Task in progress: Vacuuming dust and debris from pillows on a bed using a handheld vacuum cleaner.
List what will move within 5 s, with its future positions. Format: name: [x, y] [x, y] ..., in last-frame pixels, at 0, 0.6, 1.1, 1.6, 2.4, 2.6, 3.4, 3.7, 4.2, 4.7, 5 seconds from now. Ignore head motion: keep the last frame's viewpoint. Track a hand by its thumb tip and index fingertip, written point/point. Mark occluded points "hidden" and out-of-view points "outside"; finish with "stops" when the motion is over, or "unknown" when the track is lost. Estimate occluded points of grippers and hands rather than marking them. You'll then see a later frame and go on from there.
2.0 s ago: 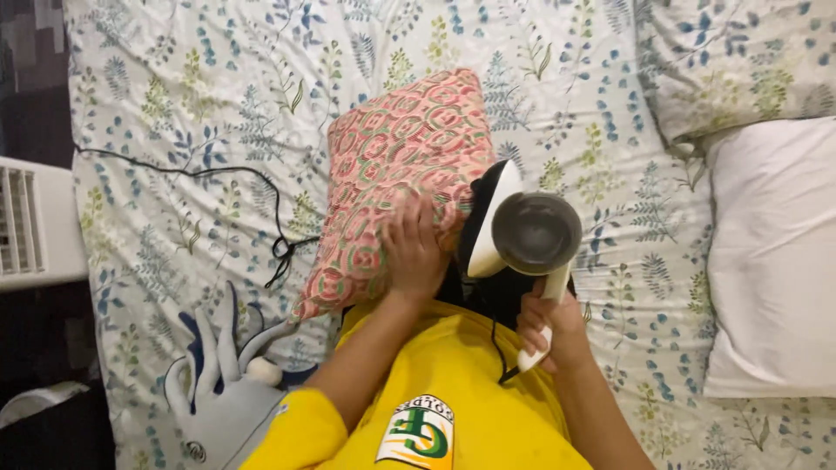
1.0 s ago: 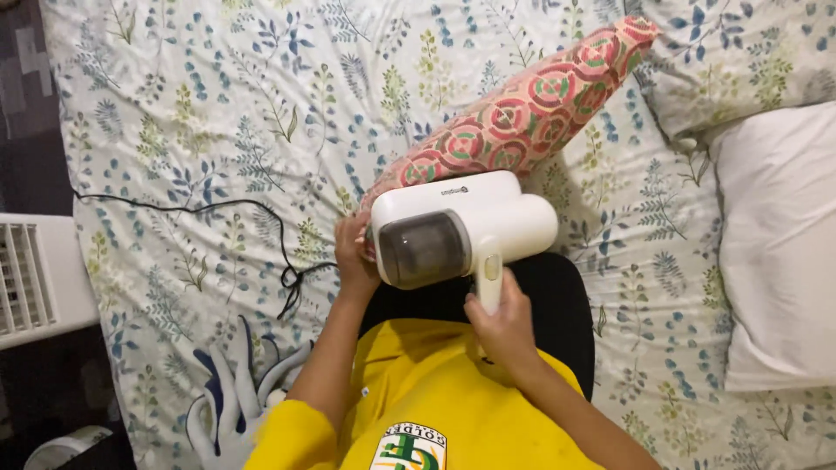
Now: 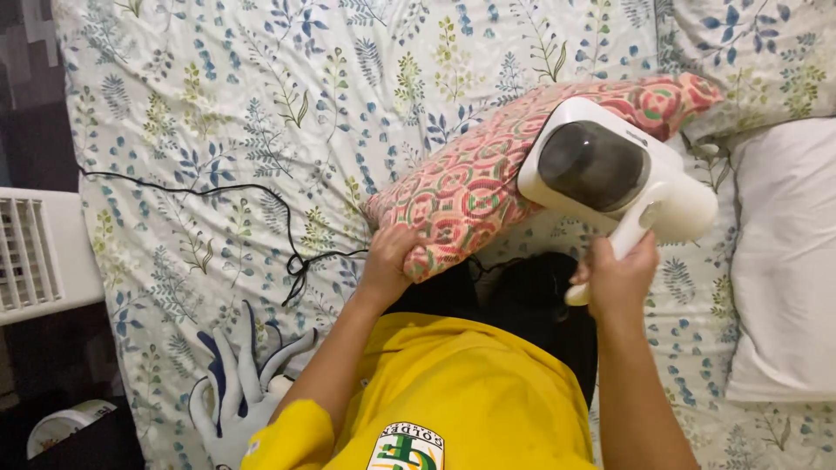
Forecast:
white handheld vacuum cleaner: [617, 176] [614, 199] [590, 220] [621, 249] [494, 272] [546, 217] [580, 211] [582, 207] [557, 226] [585, 235] [640, 248]
pink patterned cushion: [509, 163] [476, 182] [411, 206] [434, 198] [486, 161] [460, 155] [451, 168] [451, 169] [411, 210] [426, 205] [504, 182]
left hand: [423, 258]/[421, 244] [354, 259]/[353, 241] [472, 259]/[466, 218] [518, 203]/[521, 192] [396, 259]/[388, 242] [423, 258]/[399, 245] [435, 254]/[414, 236] [412, 268]/[394, 259] [395, 271]/[387, 232] [503, 236]/[502, 211] [545, 210]/[533, 207]
right hand: [591, 236]/[613, 228] [596, 259]/[611, 261] [567, 278]/[585, 276] [621, 304]/[632, 300] [506, 344]/[516, 317] [547, 290]/[554, 287] [555, 289]/[578, 278] [569, 288]/[586, 278] [559, 301]/[557, 295] [580, 309]/[583, 304] [634, 322]/[639, 312]

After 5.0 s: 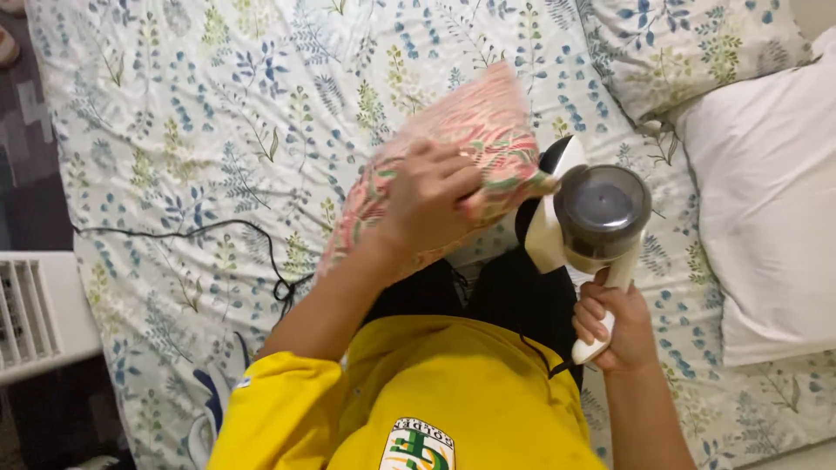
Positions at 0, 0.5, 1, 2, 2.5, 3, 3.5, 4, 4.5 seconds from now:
white handheld vacuum cleaner: [588, 219] [466, 219] [544, 155] [468, 219] [525, 185] [543, 186] [478, 214] [556, 139] [522, 123]
pink patterned cushion: [438, 172] [482, 143] [452, 176] [481, 151] [447, 176] [456, 182] [492, 154] [445, 169] [424, 87]
left hand: [479, 192]/[467, 190] [378, 231]/[336, 195] [405, 255]/[389, 236] [389, 256]/[370, 234] [399, 253]/[378, 234] [406, 264]/[391, 237] [387, 250]/[380, 230] [439, 219]/[417, 171] [361, 117]/[355, 138]
right hand: [597, 289]/[599, 278] [476, 278]/[487, 268] [532, 209]/[551, 197] [453, 286]/[473, 252] [502, 244]/[525, 231] [535, 232]/[547, 226] [480, 268]/[491, 255] [547, 193]/[566, 186] [527, 184]/[542, 171]

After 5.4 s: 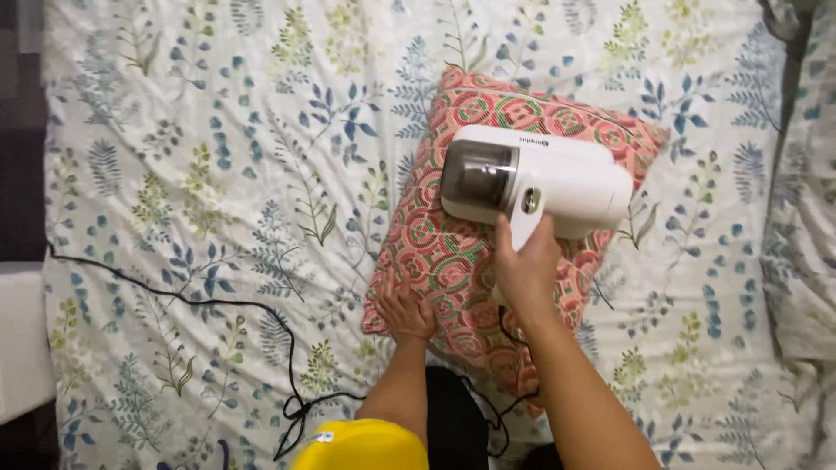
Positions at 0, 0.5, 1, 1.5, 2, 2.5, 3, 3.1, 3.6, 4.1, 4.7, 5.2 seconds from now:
white handheld vacuum cleaner: [536, 183] [519, 345] [530, 185] [538, 358] [577, 192] [553, 355] [577, 197] [579, 194] [561, 334] [566, 197] [543, 323] [502, 237]
right hand: [503, 217]/[522, 218] [505, 393]/[522, 391] [499, 219]/[520, 222] [527, 413]/[548, 406] [555, 224]/[568, 226] [541, 401]/[556, 396] [546, 227]/[564, 225] [546, 221]/[564, 219] [541, 380]/[557, 377] [538, 232]/[556, 230] [526, 380]/[541, 372] [486, 285]/[506, 269]

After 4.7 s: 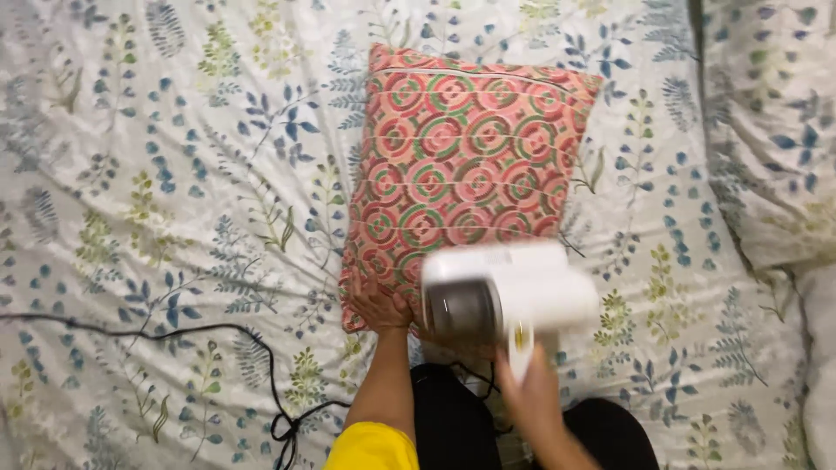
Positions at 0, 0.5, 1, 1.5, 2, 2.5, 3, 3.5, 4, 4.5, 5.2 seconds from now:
white handheld vacuum cleaner: [507, 295] [446, 217] [478, 283] [469, 240] [439, 230] [506, 286] [465, 107] [461, 89] [534, 191] [532, 380] outside
pink patterned cushion: [464, 196] [464, 196] [464, 196] [464, 196] [464, 196] [464, 196] [464, 196] [464, 196] [464, 196] [482, 231] [468, 224]
left hand: [393, 289]/[372, 269] [388, 284]/[364, 265] [378, 276]/[369, 264] [388, 282]/[369, 264] [396, 278]/[368, 262] [391, 279]/[368, 259] [390, 272]/[369, 259] [439, 214]/[418, 191] [429, 200]/[409, 177] [382, 285]/[358, 291] outside/[525, 437]
right hand: [500, 355]/[514, 344] [440, 267]/[457, 248] [478, 351]/[497, 317] [455, 294]/[475, 275] [441, 304]/[467, 262] [504, 347]/[525, 330] [450, 140]/[476, 131] [462, 109]/[483, 101] [531, 232]/[548, 224] [537, 422]/[541, 407] outside

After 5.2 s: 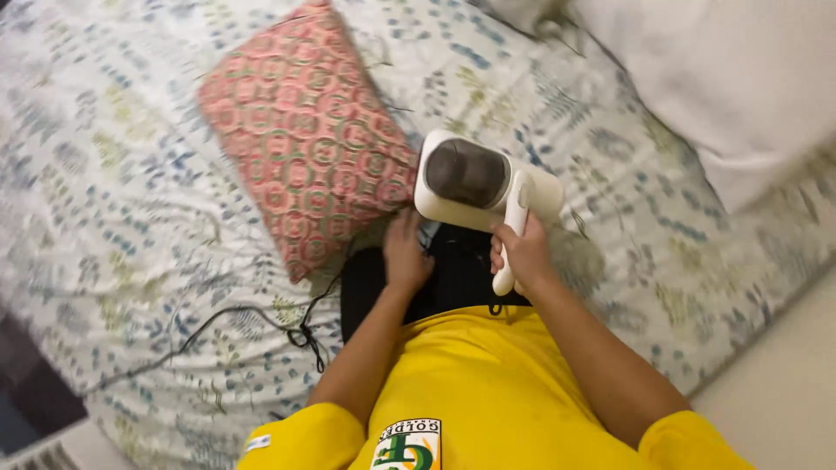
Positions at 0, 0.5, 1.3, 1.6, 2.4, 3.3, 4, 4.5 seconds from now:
white handheld vacuum cleaner: [486, 187] [754, 216] [626, 109] [666, 168] [697, 237] [746, 268] [671, 253] [688, 199]
white pillow: [725, 78] [725, 78] [725, 78] [725, 78] [652, 65] [576, 130] [490, 107] [449, 63]
left hand: [428, 255]/[415, 213] [452, 191]/[449, 186] [558, 211]/[542, 205] [548, 194]/[530, 195] [703, 140]/[669, 133] [521, 139]/[503, 128] [501, 153]/[510, 115] [594, 202]/[605, 180]
right hand: [493, 227]/[501, 219] [713, 246]/[729, 250] [608, 127]/[613, 128] [654, 187]/[670, 180] [674, 238]/[682, 242] [727, 311]/[732, 314] [646, 269]/[652, 276] [663, 205]/[672, 212]

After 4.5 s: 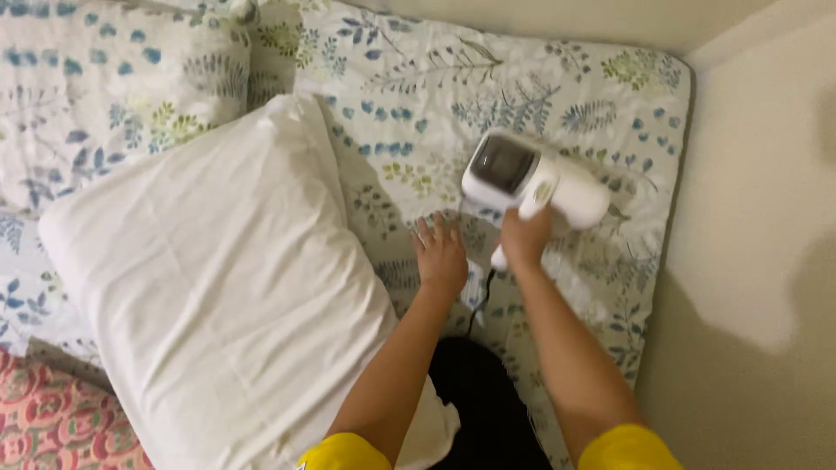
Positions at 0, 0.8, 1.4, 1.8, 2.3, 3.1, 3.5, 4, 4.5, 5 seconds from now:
white handheld vacuum cleaner: [533, 180] [526, 175] [460, 138] [441, 192] [433, 112] [373, 31] [364, 144] [469, 291] outside [309, 372]
white pillow: [235, 307] [235, 307] [234, 270] [244, 255] [264, 266] [258, 266] [231, 279] [262, 309] [333, 393] [357, 361]
left hand: [452, 249]/[447, 218] [418, 252]/[409, 237] [353, 217]/[341, 210] [342, 218]/[335, 212] [298, 228]/[295, 222] [319, 222]/[316, 212] [328, 256]/[318, 232] [253, 392]/[207, 423] [315, 431]/[293, 406] [339, 431]/[322, 420]
right hand: [513, 208]/[530, 201] [500, 202]/[516, 197] [448, 178]/[464, 168] [427, 228]/[441, 220] [424, 152]/[437, 138] [354, 64]/[373, 51] [370, 181]/[381, 154] [470, 316]/[482, 318] outside [304, 386]/[322, 380]

